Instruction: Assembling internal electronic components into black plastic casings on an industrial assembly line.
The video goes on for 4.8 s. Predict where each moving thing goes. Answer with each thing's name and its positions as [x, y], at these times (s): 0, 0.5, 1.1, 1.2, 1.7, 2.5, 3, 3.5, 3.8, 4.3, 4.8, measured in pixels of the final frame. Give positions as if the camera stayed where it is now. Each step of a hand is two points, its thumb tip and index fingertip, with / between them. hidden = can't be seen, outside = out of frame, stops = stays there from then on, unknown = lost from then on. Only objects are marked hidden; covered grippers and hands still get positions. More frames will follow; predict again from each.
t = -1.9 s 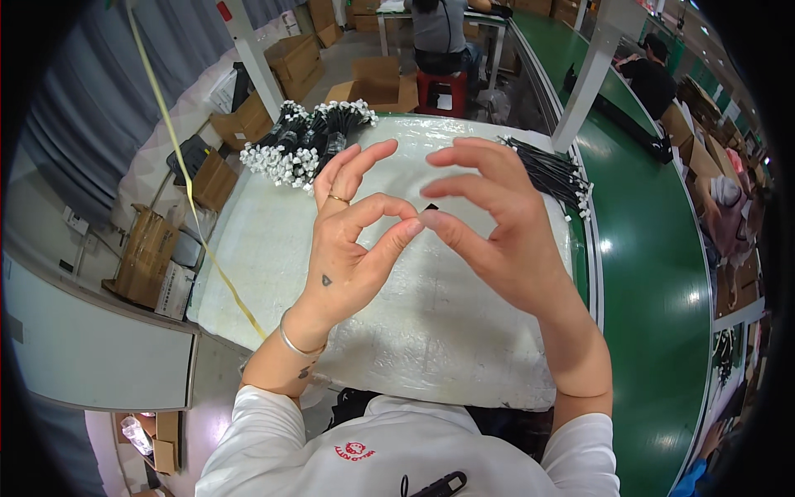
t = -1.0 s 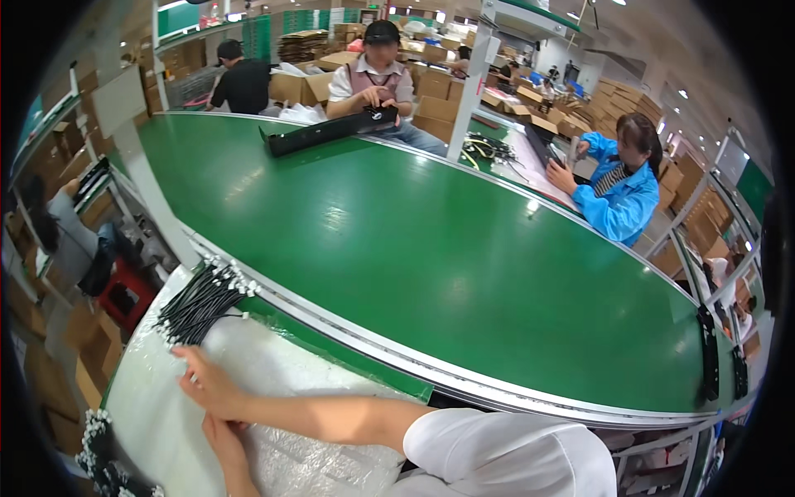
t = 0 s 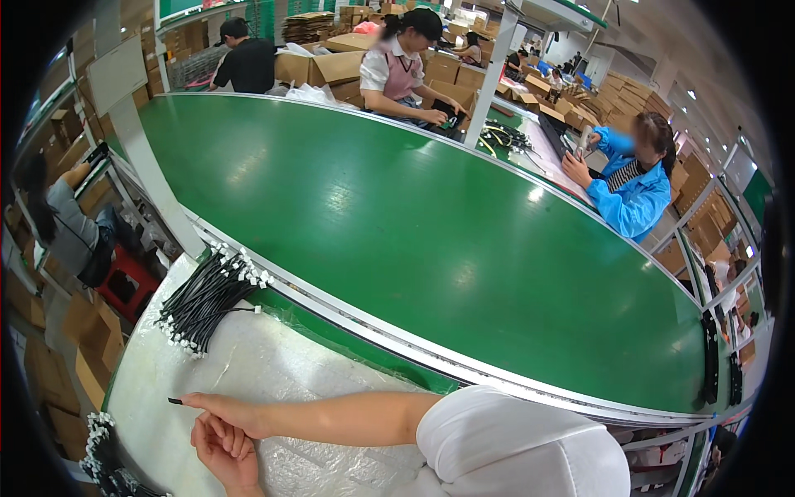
short black tape piece: [175, 401] [175, 422] stops
right hand: [184, 397]/[192, 432] [185, 410]/[217, 452] [185, 406]/[213, 446] [186, 407]/[212, 445] [185, 404]/[209, 441] [186, 405]/[213, 439] [186, 405]/[214, 433] [187, 406]/[218, 427] [188, 405]/[217, 427] [187, 405]/[222, 423] [188, 406]/[223, 424]

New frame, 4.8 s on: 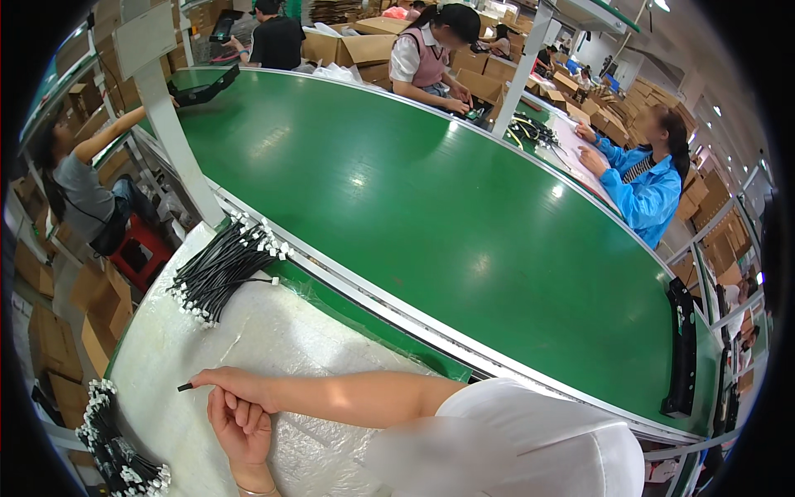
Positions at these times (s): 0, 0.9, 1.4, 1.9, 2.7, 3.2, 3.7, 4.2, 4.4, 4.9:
short black tape piece: [185, 386] [185, 386] [185, 388] [185, 385] [333, 129] [325, 191] [320, 286] [323, 402] [341, 413] [344, 401]
black plastic casing with circuit board: [476, 113] [476, 113] [476, 113] [476, 113] [371, 146] [325, 323] outside outside [278, 496] [286, 483]
left hand: [214, 386]/[227, 404] [214, 385]/[226, 403] [212, 384]/[225, 403] [212, 384]/[227, 401] [231, 364]/[249, 373] [309, 380]/[327, 361] outside [333, 428]/[324, 419] [346, 418]/[341, 413] [347, 428]/[352, 419]
right hand: [195, 374]/[229, 395] [195, 374]/[230, 394] [194, 373]/[218, 398] [195, 371]/[217, 396] [339, 190]/[341, 133] [381, 387]/[328, 346] [378, 397]/[346, 348] [327, 395]/[327, 387] [342, 408]/[340, 401] [351, 402]/[345, 401]

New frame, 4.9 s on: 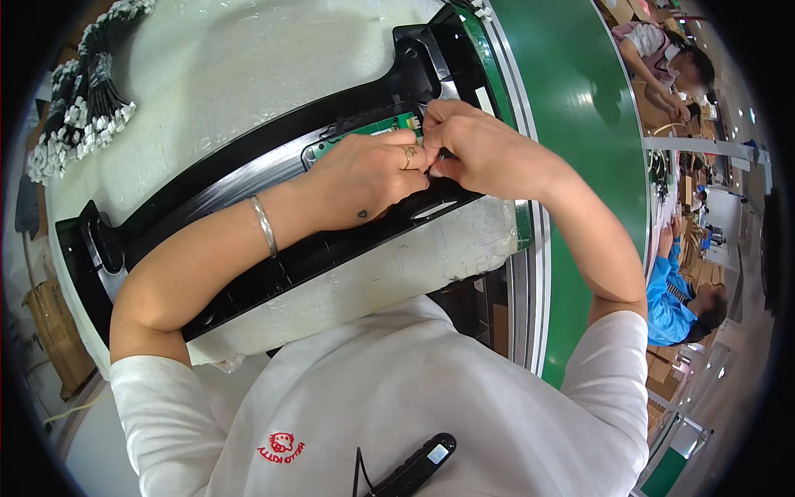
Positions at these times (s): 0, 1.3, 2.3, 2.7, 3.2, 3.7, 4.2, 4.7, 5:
black plastic casing with circuit board: [286, 199] [269, 192] [282, 229] [282, 229] [282, 227] [288, 221] [651, 233] [664, 173] [719, 258]
black cable with white connectors: hidden outside [439, 92] [499, 97] [493, 67] [491, 68] [569, 170] hidden hidden
left hand: [401, 191]/[417, 186] [430, 199]/[441, 197] [416, 96]/[404, 80] [409, 137]/[411, 110] [374, 117]/[371, 95] [379, 109]/[369, 96] [481, 128]/[531, 95] [198, 131]/[197, 88] [98, 367]/[67, 433]
right hand: [437, 169]/[434, 162] outside [467, 98]/[461, 81] [442, 142]/[439, 136] [456, 134]/[449, 130] [452, 133]/[450, 130] [493, 226]/[506, 215] [615, 171]/[626, 175] [563, 88]/[560, 78]

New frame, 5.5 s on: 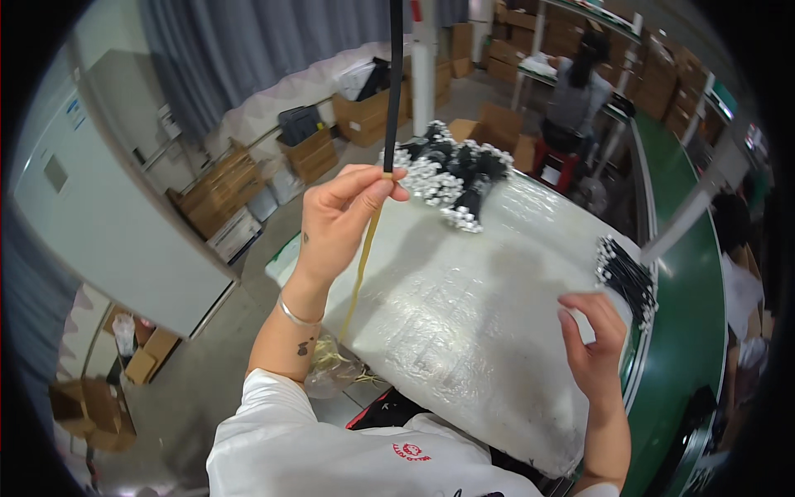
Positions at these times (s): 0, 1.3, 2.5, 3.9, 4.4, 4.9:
long black tape strip with yellow backing: [391, 130] [661, 159] [425, 125] hidden hidden hidden
short black tape piece: hidden hidden [602, 247] [693, 237] hidden [738, 310]
left hand: [390, 198]/[397, 173] [629, 185]/[615, 192] [592, 265]/[591, 252] [553, 374]/[559, 372] [554, 372]/[553, 372] [542, 371]/[547, 371]
right hand: [564, 313]/[567, 302] [640, 279]/[648, 267] [620, 262]/[609, 240] [648, 268]/[694, 257] [713, 359]/[736, 350] [715, 310]/[730, 306]

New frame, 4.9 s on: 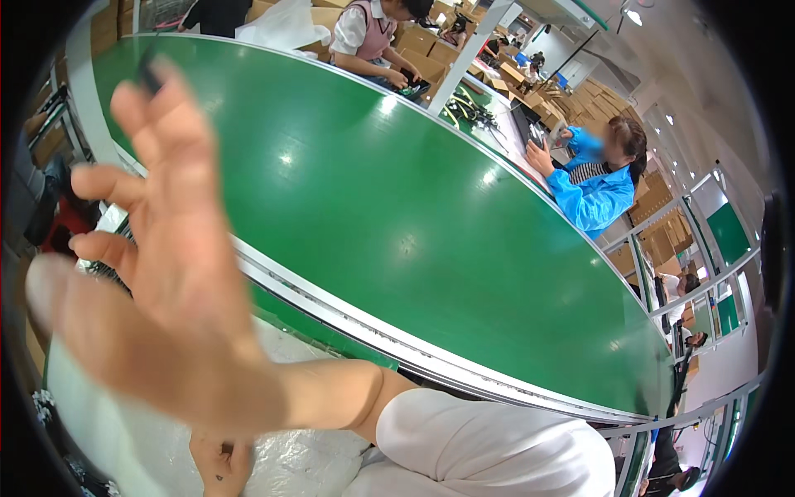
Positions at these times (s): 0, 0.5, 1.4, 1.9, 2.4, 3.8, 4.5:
black plastic casing with circuit board: [411, 87] [411, 87] [290, 117] [306, 356] outside [236, 483] [231, 491]
short black tape piece: [149, 75] [42, 319] hidden hidden [186, 405] [286, 403] [292, 410]
left hand: [244, 428]/[243, 419] [244, 426]/[240, 423] [229, 415]/[226, 409] [216, 490]/[165, 465] unknown
right hand: [56, 284]/[165, 89] [56, 298]/[50, 298] [267, 170]/[262, 104] [303, 450]/[244, 433] [262, 453]/[219, 410] [300, 402]/[299, 401] [294, 384]/[284, 383]

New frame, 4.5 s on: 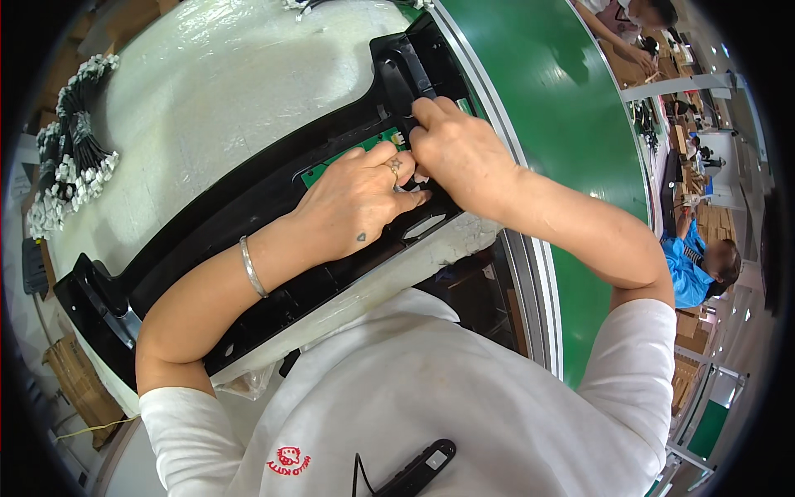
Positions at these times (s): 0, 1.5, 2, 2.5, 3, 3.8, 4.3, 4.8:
black plastic casing with circuit board: [273, 217] [260, 262] [260, 262] [277, 254] [281, 246] [283, 248] [283, 243] [544, 43]
black cable with white connectors: hidden outside [378, 69] [441, 74] [438, 69] [440, 78] [436, 106] hidden
left hand: [399, 206]/[417, 200] [370, 77]/[390, 80] [362, 87]/[367, 101] [379, 158]/[374, 156] [347, 140]/[336, 128] [347, 142]/[336, 133] [341, 142]/[335, 130] outside
right hand: [435, 163]/[429, 154] outside [394, 77]/[385, 62] [424, 143]/[422, 139] [439, 143]/[431, 141] [433, 148]/[427, 148] [383, 258]/[379, 240] [591, 140]/[596, 148]

